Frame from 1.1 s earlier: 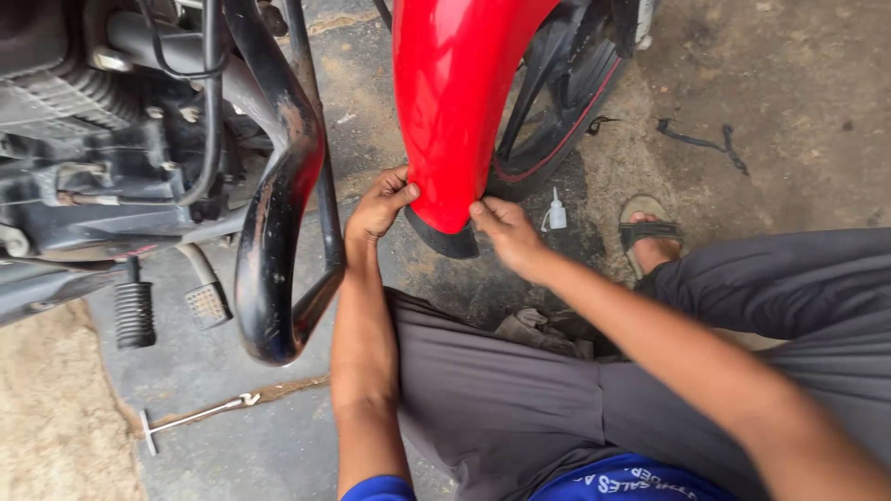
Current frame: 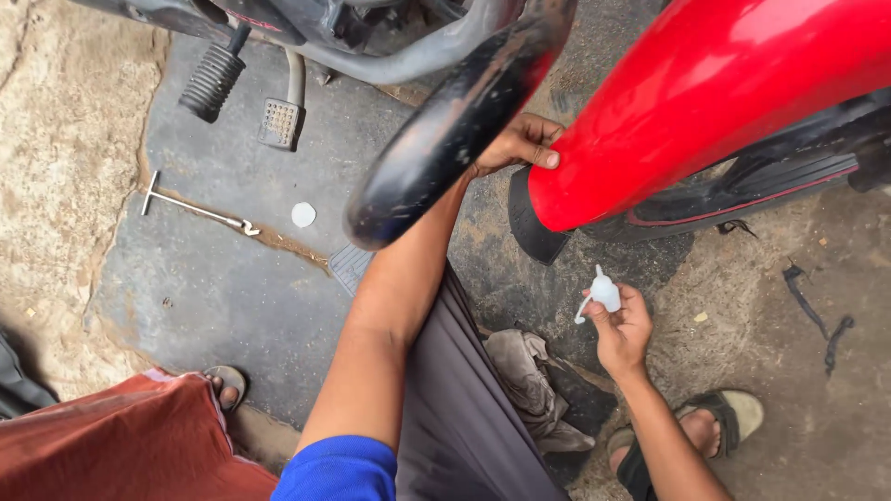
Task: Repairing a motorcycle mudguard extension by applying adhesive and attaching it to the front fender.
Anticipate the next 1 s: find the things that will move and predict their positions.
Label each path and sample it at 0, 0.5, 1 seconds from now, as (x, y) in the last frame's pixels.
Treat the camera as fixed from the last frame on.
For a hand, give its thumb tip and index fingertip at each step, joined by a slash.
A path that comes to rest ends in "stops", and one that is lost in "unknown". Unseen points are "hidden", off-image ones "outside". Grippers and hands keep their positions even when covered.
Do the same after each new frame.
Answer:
small white glue bottle: (604, 291) (594, 273) (605, 267)
left hand: (556, 162)/(574, 156) (552, 160)/(575, 139) (556, 158)/(581, 139)
right hand: (592, 305)/(605, 286) (585, 284)/(598, 267) (592, 277)/(608, 261)

